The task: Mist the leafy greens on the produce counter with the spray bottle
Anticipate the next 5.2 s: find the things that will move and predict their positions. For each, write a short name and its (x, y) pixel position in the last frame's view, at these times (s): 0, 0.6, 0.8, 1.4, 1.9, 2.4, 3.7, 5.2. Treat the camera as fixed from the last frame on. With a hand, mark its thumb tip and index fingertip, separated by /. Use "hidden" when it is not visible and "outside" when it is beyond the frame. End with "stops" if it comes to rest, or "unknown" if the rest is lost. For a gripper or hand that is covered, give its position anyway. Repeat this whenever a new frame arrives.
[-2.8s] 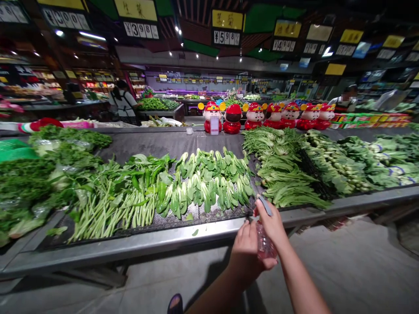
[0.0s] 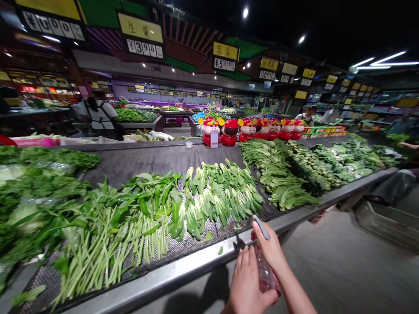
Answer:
clear pink spray bottle with grey trigger: (264, 258) (250, 257) (245, 249) (257, 224) (269, 221) (260, 225) (230, 279) (237, 234)
left hand: (275, 293)/(255, 248) (261, 290)/(241, 250) (252, 280)/(236, 241) (262, 250)/(247, 215) (275, 247)/(259, 213) (266, 251)/(250, 218) outside/(225, 265) (240, 260)/(233, 223)
right hand: (255, 224)/(252, 232) (241, 225)/(237, 224) (236, 218)/(232, 217) (250, 195)/(248, 202) (263, 194)/(260, 201) (254, 197)/(251, 204) (223, 239)/(223, 249) (235, 202)/(235, 212)

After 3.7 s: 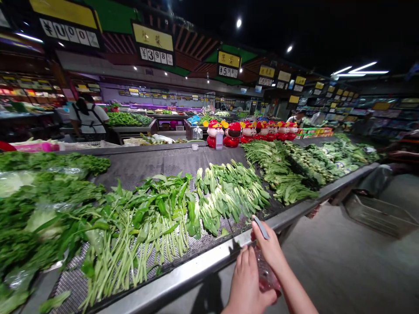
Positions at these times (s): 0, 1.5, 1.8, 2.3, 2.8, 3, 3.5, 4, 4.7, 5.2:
clear pink spray bottle with grey trigger: (263, 257) (263, 221) (264, 212) (262, 209) (252, 210) (245, 214) (240, 234) (243, 249) (207, 253) (193, 269)
left hand: (274, 294)/(254, 248) (269, 242)/(256, 212) (269, 232)/(255, 207) (270, 229)/(253, 205) (260, 228)/(244, 205) (250, 236)/(236, 211) (247, 261)/(232, 229) (248, 280)/(236, 241) (209, 287)/(203, 245) (194, 311)/(191, 259)
right hand: (254, 224)/(252, 234) (258, 193)/(258, 202) (258, 188)/(255, 193) (256, 187)/(256, 195) (245, 185)/(244, 195) (237, 189)/(235, 197) (232, 206)/(230, 212) (235, 217)/(235, 216) (199, 221)/(200, 227) (187, 233)/(188, 238)

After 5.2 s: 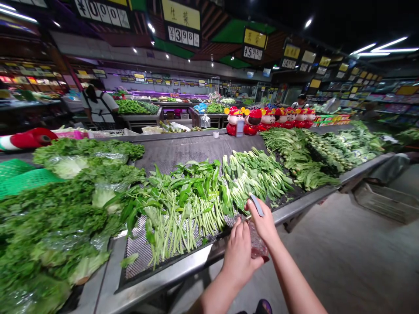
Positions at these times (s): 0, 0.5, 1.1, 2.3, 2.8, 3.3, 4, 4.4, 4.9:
clear pink spray bottle with grey trigger: (257, 230) (271, 245) (262, 247) (236, 231) (247, 247) (256, 249) (252, 231) (253, 227) (220, 241)
left hand: (261, 260)/(248, 224) (279, 280)/(261, 238) (269, 279)/(252, 239) (243, 259)/(227, 226) (258, 279)/(238, 240) (268, 277)/(245, 240) (262, 255)/(240, 224) (263, 252)/(240, 221) (233, 269)/(212, 233)
right hand: (249, 202)/(247, 208) (262, 214)/(259, 220) (252, 216)/(248, 215) (224, 204)/(222, 207) (236, 215)/(236, 225) unknown

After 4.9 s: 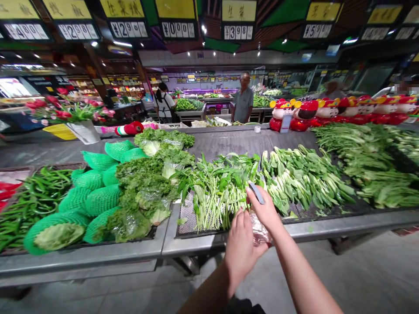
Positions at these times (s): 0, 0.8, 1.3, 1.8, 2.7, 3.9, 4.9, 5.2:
clear pink spray bottle with grey trigger: (258, 218) (257, 247) (249, 265) (223, 243) (202, 226) (203, 264) (178, 231) (178, 235)
left hand: (268, 245)/(251, 211) (265, 285)/(251, 238) (252, 307)/(245, 257) (225, 274)/(223, 235) (203, 252)/(202, 219) (206, 298)/(204, 255) (182, 257)/(179, 225) (182, 262)/(178, 228)
right hand: (248, 189)/(247, 197) (248, 214)/(246, 215) (244, 227)/(242, 234) (219, 210)/(220, 209) (195, 196)/(197, 200) (199, 226)/(200, 238) (169, 202)/(174, 205) (170, 204)/(175, 204)

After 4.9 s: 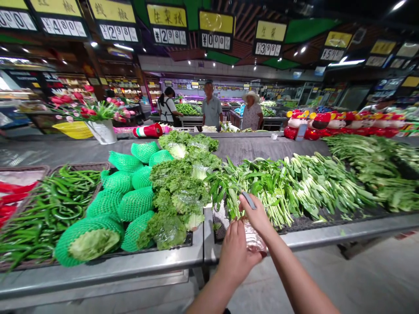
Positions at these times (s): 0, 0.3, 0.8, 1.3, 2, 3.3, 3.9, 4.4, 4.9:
clear pink spray bottle with grey trigger: (252, 227) (251, 231) (264, 257) (269, 265) (267, 224) (313, 240) (298, 248) (295, 256) (306, 279)
left hand: (260, 254)/(246, 222) (261, 259)/(245, 225) (275, 292)/(258, 252) (280, 304)/(263, 262) (279, 252)/(262, 221) (322, 278)/(306, 237) (306, 281)/(290, 241) (304, 292)/(287, 248) outside/(299, 278)
right hand: (242, 198)/(239, 202) (240, 200)/(237, 201) (251, 222)/(250, 230) (257, 229)/(253, 235) (254, 195)/(253, 200) (304, 203)/(301, 214) (287, 211)/(282, 219) (285, 219)/(280, 215) (294, 236)/(289, 243)

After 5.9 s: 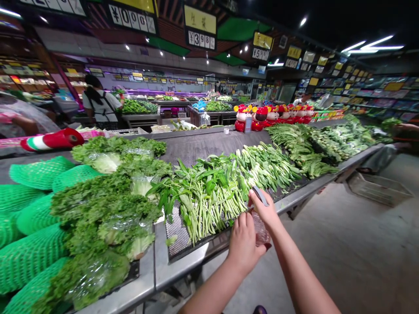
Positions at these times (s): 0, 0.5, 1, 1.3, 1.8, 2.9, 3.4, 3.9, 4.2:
clear pink spray bottle with grey trigger: (261, 221) (273, 222) (277, 230) (286, 231) (295, 223) (286, 181) (284, 174) (285, 171) (286, 174)
left hand: (267, 246)/(255, 218) (280, 248)/(267, 220) (284, 257)/(271, 225) (290, 258)/(276, 223) (302, 248)/(286, 217) (292, 196)/(278, 179) (288, 189)/(275, 173) (288, 185)/(278, 169) (288, 188)/(279, 172)
right hand: (251, 192)/(249, 199) (265, 195)/(260, 197) (269, 202)/(266, 209) (278, 203)/(274, 202) (286, 198)/(283, 204) (278, 162)/(275, 169) (276, 157)/(274, 164) (279, 154)/(277, 159) (280, 157)/(277, 161)

